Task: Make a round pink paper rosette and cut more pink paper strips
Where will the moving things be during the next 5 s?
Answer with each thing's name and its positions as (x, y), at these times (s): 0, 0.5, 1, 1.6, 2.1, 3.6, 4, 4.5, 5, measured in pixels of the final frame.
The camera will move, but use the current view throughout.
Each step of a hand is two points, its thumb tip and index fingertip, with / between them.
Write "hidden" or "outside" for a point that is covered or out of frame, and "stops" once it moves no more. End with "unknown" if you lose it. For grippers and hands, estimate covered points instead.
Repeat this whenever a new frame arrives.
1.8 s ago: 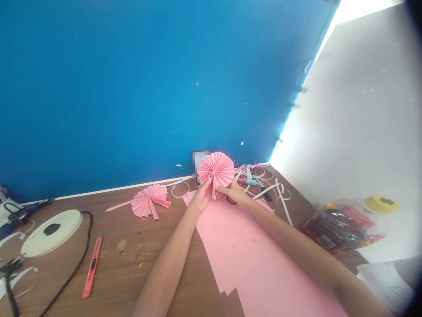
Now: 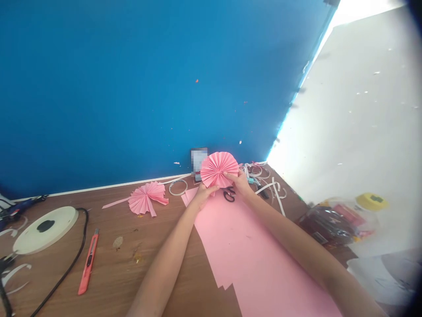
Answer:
left hand: (220, 189)/(216, 184) (218, 184)/(219, 188) (216, 181)/(218, 186) (217, 182)/(217, 192) (219, 183)/(214, 188) (218, 184)/(217, 191) (223, 188)/(219, 193) stops
right hand: (225, 174)/(227, 170) (227, 172)/(228, 168) (228, 172)/(229, 167) (230, 171)/(231, 164) (232, 168)/(232, 166) (224, 181)/(224, 175) (223, 182)/(224, 178) (223, 182)/(222, 180) (224, 182)/(221, 176)

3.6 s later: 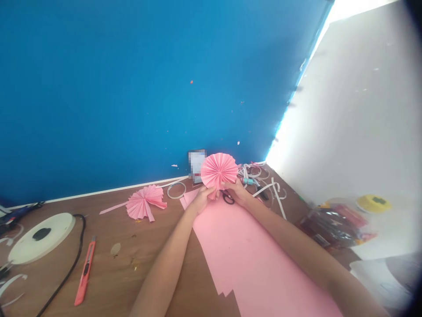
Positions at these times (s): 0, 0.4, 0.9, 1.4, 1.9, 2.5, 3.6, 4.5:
left hand: (217, 187)/(216, 194) (222, 190)/(219, 195) (222, 189)/(220, 196) (223, 191)/(221, 196) (223, 192)/(223, 188) stops

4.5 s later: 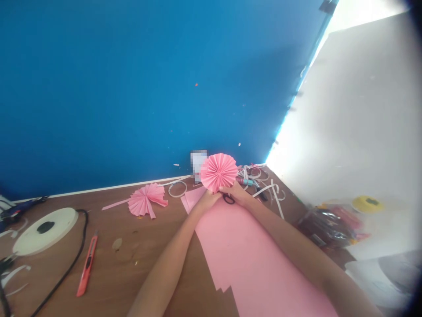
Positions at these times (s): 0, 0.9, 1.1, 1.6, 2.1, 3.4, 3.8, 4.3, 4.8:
left hand: (222, 194)/(224, 190) (220, 195)/(217, 194) (221, 194)/(217, 193) (221, 192)/(218, 195) (219, 188)/(214, 185) (205, 177)/(210, 189) (209, 179)/(211, 190) (212, 184)/(210, 191) (220, 187)/(218, 187)

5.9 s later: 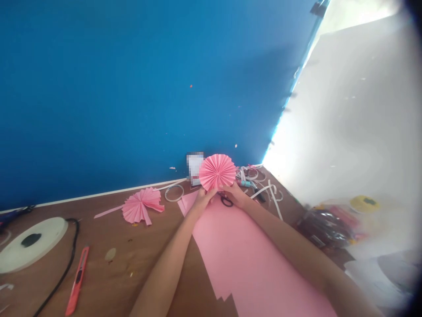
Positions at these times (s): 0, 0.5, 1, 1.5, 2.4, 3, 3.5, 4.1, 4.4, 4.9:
round pink pleated paper rosette: (217, 173) (214, 173) (215, 174) (210, 173) (170, 181) (154, 192) (148, 197) (152, 197) stops
left hand: (216, 190)/(214, 194) (217, 191)/(216, 191) (216, 192)/(213, 197) (214, 188)/(212, 199) (198, 184)/(198, 192) (181, 179)/(174, 180) (175, 184)/(174, 182) (188, 185)/(186, 173) (196, 186)/(199, 181) (197, 187)/(201, 182)
right hand: (220, 188)/(219, 180) (220, 191)/(217, 183) (220, 190)/(217, 183) (230, 175)/(221, 181) (228, 176)/(218, 181) (216, 188)/(212, 188) (212, 213)/(207, 207) (216, 231)/(207, 218) (216, 230)/(207, 216) (224, 225)/(216, 215)

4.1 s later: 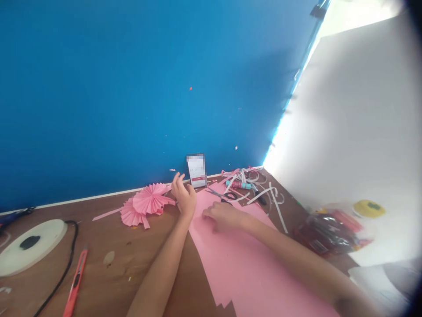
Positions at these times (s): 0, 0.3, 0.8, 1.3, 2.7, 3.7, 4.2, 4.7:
pink paper sheet: (268, 276) (267, 274) (267, 275) (259, 263) (216, 206) stops
left hand: (188, 186)/(186, 175) (196, 188)/(199, 182) (197, 188)/(201, 184) (217, 196)/(219, 198) (198, 178)/(200, 176) (200, 179)/(200, 178) (200, 180)/(200, 178) (203, 182)/(203, 180)
right hand: (216, 233)/(207, 220) (216, 232)/(207, 218) (224, 227)/(216, 217) (230, 202)/(223, 202) (220, 190)/(220, 188) (231, 208)/(226, 207) (226, 210)/(221, 210) (222, 214)/(213, 210)

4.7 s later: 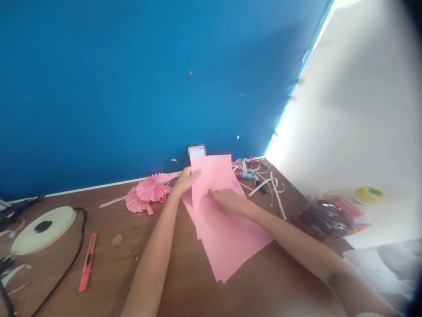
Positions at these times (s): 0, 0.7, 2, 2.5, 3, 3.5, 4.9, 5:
pink paper sheet: (216, 194) (220, 196) (215, 198) (216, 195) (216, 198) (221, 204) (224, 197) (224, 199)
left hand: (204, 172)/(204, 170) (205, 173)/(205, 173) (198, 171)/(199, 171) (198, 170)/(197, 172) (200, 173)/(197, 177) (204, 177)/(201, 180) (201, 171)/(199, 172) (202, 172)/(200, 172)
right hand: (223, 202)/(214, 198) (224, 206)/(209, 198) (240, 182)/(233, 179) (232, 209)/(229, 208) (238, 199)/(236, 197) (249, 181)/(248, 179) (210, 187)/(205, 176) (210, 187)/(205, 176)

